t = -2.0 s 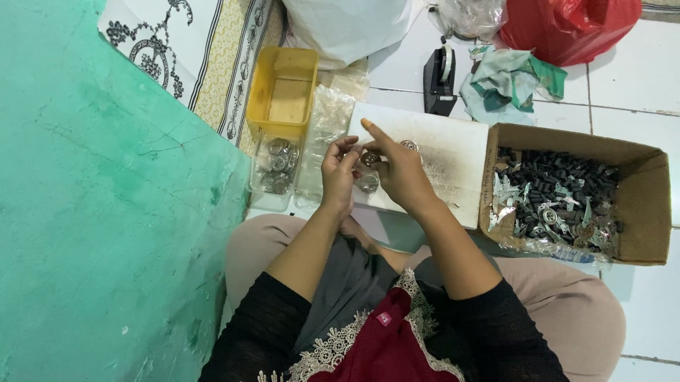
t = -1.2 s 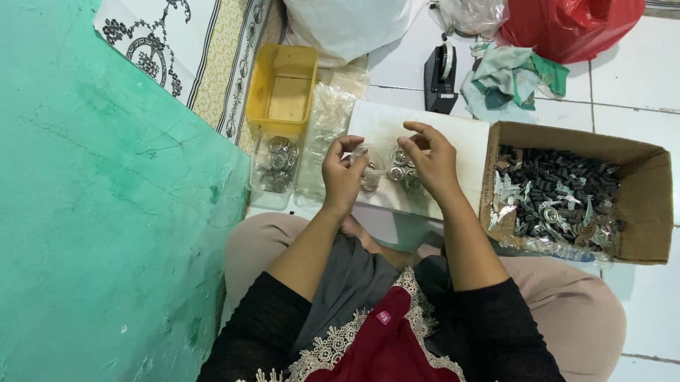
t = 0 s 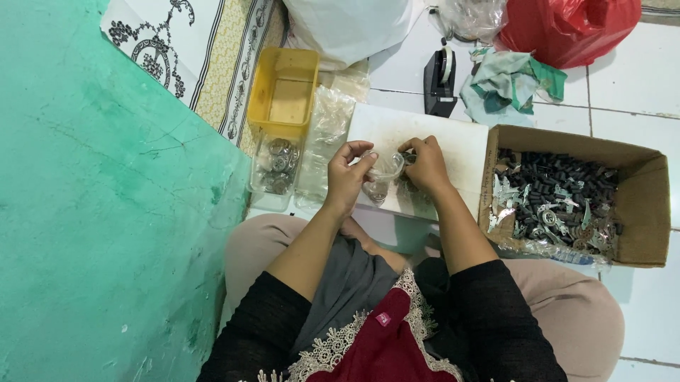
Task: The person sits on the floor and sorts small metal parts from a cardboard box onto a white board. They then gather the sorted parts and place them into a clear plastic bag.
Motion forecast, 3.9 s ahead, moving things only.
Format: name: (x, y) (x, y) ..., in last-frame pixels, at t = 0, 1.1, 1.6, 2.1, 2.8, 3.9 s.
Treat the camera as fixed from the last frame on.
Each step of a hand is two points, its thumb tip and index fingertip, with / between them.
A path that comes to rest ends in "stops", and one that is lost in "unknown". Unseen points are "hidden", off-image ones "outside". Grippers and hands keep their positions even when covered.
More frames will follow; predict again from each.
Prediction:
small stack of round metal parts: (408, 157) (387, 141) hidden hidden hidden hidden
left hand: (374, 155)/(369, 145) (364, 146)/(362, 139) (365, 147)/(361, 137) (377, 152)/(369, 137) (376, 154)/(369, 139) (387, 161)/(384, 141)
right hand: (409, 167)/(402, 150) (378, 143)/(390, 126) (390, 144)/(394, 132) (396, 164)/(395, 153) (403, 173)/(405, 140) (408, 194)/(403, 158)

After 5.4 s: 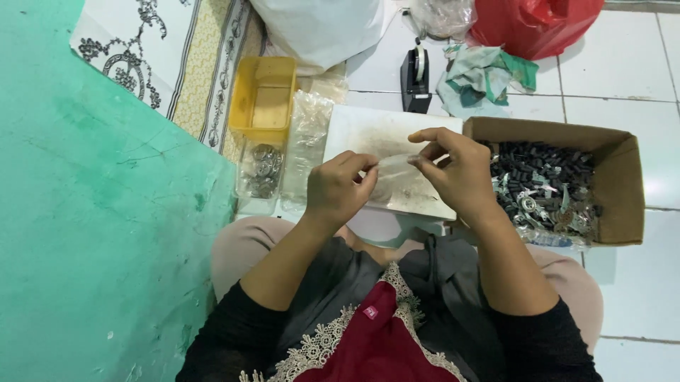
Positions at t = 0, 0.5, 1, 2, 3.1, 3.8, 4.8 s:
clear plastic bag: (391, 178) (399, 182) (401, 182) (425, 169) (409, 161) stops
left hand: (374, 168)/(374, 165) (384, 150)/(388, 147) (389, 220)/(390, 177) (406, 224)/(412, 196) (405, 207)/(391, 166) (414, 142)/(408, 139) (416, 130)/(415, 128)
right hand: (415, 163)/(413, 140) (408, 177)/(411, 158) (421, 178)/(426, 173) (461, 135)/(470, 130) (433, 129)/(442, 114) (432, 120)/(440, 104) (445, 117)/(452, 110)

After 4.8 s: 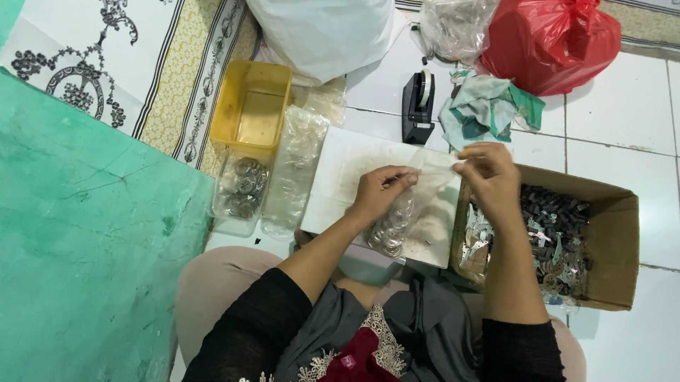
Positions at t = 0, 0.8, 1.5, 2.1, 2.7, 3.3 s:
clear plastic bag: (406, 204) (397, 199) (401, 199) (394, 209) (392, 205) (391, 218)
left hand: (417, 176)/(416, 172) (395, 171)/(389, 167) (401, 175)/(393, 164) (374, 178)/(389, 179) (384, 190)/(386, 165) (364, 192)/(385, 189)
right hand: (450, 166)/(458, 159) (415, 176)/(418, 169) (418, 174)/(422, 164) (429, 173)/(425, 168) (406, 191)/(418, 172) (418, 202)/(406, 199)

